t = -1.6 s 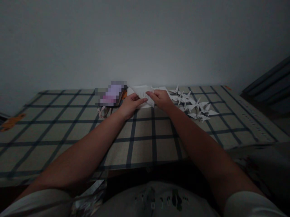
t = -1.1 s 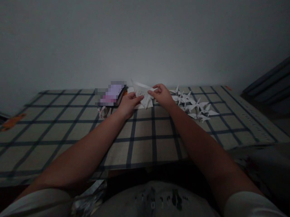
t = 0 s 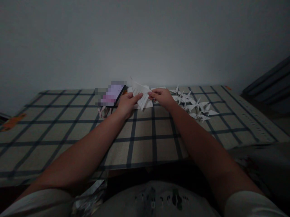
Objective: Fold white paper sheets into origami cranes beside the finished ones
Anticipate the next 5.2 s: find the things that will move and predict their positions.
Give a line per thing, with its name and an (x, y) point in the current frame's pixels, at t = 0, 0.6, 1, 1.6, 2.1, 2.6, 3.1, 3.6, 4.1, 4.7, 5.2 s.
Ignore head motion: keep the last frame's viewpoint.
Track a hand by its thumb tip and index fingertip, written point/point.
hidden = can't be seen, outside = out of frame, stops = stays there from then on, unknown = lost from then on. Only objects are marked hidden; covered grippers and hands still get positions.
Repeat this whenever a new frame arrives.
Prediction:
white printed origami paper: (142, 96) (144, 94) (143, 95) (142, 96) (141, 97) (140, 98) (141, 98) (143, 94) (145, 96) (147, 92) (148, 90)
left hand: (143, 94)/(143, 95) (141, 91)/(140, 94) (139, 90)/(138, 93) (135, 88)/(134, 91) (134, 87)/(133, 91) (130, 85)/(128, 88) (122, 81)/(126, 87) (143, 94)/(141, 100) (146, 97)/(143, 101) (147, 96)/(146, 101) (147, 98)/(146, 102)
right hand: (147, 93)/(149, 97) (150, 90)/(150, 93) (150, 90)/(150, 94) (149, 93)/(149, 96) (148, 94)/(149, 98) (148, 96)/(148, 99) (147, 96)/(149, 99) (149, 91)/(150, 95) (148, 91)/(149, 96) (150, 90)/(151, 93) (153, 88)/(154, 92)

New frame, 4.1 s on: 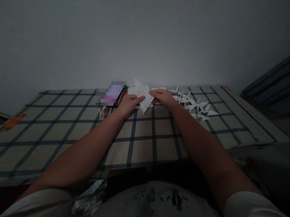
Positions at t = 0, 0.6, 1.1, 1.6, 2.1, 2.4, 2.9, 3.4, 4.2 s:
white printed origami paper: (145, 96) (147, 92) (148, 90) (152, 88) (153, 86) (152, 86) (149, 90) (147, 93) (146, 96)
left hand: (146, 97)/(143, 101) (147, 97)/(146, 101) (147, 98)/(146, 102) (149, 101)/(147, 103) (142, 95)/(141, 96) (146, 96)/(144, 95) (137, 89)/(134, 93) (135, 88)/(133, 94) (140, 92)/(139, 92)
right hand: (148, 91)/(149, 97) (150, 90)/(150, 93) (153, 89)/(154, 92) (156, 87)/(157, 91) (155, 87)/(157, 89) (156, 87)/(158, 89) (151, 94)/(151, 93) (148, 93)/(149, 96) (148, 97)/(147, 96)

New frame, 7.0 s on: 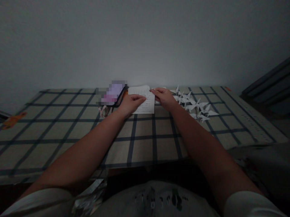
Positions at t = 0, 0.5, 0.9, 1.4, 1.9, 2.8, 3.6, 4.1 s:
white printed origami paper: (147, 105) (147, 106) (147, 105) (147, 104) (152, 98) (150, 105) (148, 97) (148, 97)
right hand: (150, 91)/(150, 94) (147, 98)/(147, 99) (152, 96)/(150, 95) (151, 92)/(153, 97) (154, 88)/(161, 93) (150, 95)/(151, 96) (148, 94)/(154, 98) (149, 94)/(155, 98)

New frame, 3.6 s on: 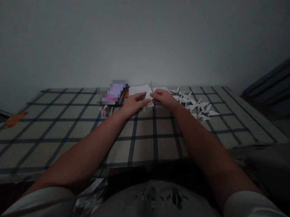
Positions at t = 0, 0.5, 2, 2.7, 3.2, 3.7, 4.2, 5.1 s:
white printed origami paper: (149, 96) (148, 97) (146, 92) (150, 90) (148, 91) (150, 97) (152, 100) (150, 105)
right hand: (149, 94)/(154, 97) (150, 94)/(156, 97) (152, 93)/(155, 96) (154, 89)/(161, 95) (155, 87)/(158, 84) (153, 91)/(153, 91) (154, 90)/(153, 88) (150, 94)/(150, 92)

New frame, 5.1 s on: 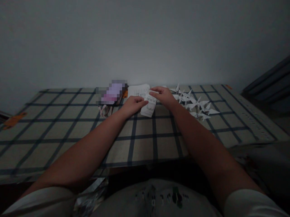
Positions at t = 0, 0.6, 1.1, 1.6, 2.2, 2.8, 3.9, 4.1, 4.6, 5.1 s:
white printed origami paper: (149, 104) (146, 100) (148, 103) (146, 103) (146, 104) (147, 103) (144, 96) (144, 96) (144, 95) (146, 99)
left hand: (150, 102)/(146, 107) (147, 98)/(144, 103) (149, 100)/(146, 103) (145, 94)/(142, 100) (145, 95)/(141, 101) (146, 98)/(145, 100) (147, 98)/(146, 98) (147, 96)/(146, 98) (147, 98)/(147, 97) (145, 96)/(146, 98)
right hand: (149, 93)/(149, 91) (147, 96)/(151, 99) (148, 90)/(154, 96) (147, 92)/(150, 96) (148, 93)/(151, 98) stops

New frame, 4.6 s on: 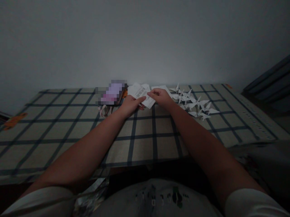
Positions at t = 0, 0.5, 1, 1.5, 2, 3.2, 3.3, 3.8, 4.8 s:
white printed origami paper: (144, 95) (146, 99) (147, 106) (146, 101) (146, 98) (144, 95) (143, 97) (145, 99) (146, 98)
left hand: (147, 98)/(146, 97) (145, 96)/(145, 98) (149, 103)/(148, 107) (145, 97)/(145, 101) (144, 94)/(142, 100) (139, 89)/(136, 86) (139, 90)/(134, 82) (143, 98)/(144, 98) (142, 95)/(142, 93)

